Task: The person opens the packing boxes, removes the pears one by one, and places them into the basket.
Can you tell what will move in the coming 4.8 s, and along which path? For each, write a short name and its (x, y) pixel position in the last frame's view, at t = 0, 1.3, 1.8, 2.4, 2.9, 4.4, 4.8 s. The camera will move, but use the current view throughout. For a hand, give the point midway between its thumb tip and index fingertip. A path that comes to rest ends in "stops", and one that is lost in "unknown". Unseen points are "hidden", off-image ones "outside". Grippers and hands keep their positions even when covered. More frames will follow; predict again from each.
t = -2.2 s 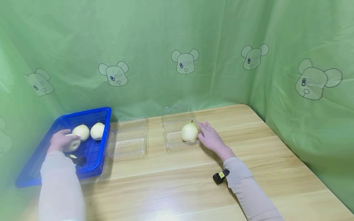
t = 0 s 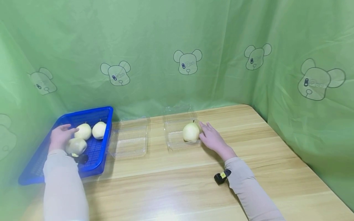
left hand: (84, 125) (93, 106) (106, 104) (137, 105) (163, 105) (202, 126) (202, 129)

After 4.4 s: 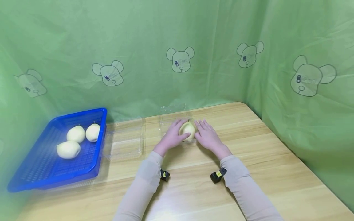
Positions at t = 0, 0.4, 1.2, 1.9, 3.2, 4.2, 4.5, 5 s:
pale yellow pear: (188, 131) (188, 132) (186, 134) (184, 134) (179, 123) (156, 111) (147, 109) (135, 109)
left hand: (197, 126) (198, 128) (197, 130) (195, 130) (190, 120) (166, 108) (157, 106) (145, 105)

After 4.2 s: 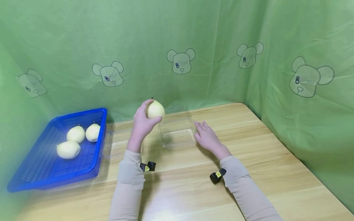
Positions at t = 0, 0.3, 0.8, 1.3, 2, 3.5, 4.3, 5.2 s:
pale yellow pear: (155, 111) (147, 110) (135, 109) (119, 111) (89, 112) (70, 116) (78, 129) (85, 139)
left hand: (166, 109) (157, 107) (145, 105) (129, 106) (100, 106) (81, 110) (91, 123) (99, 133)

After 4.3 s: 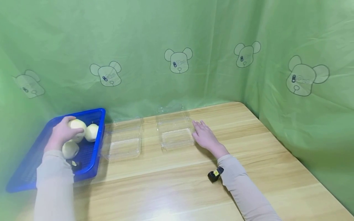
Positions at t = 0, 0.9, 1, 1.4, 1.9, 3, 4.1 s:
pale yellow pear: (76, 129) (83, 139) (84, 139) (85, 141) (85, 142) stops
left hand: (90, 122) (98, 133) (98, 133) (99, 137) (99, 138) (87, 129) (74, 112)

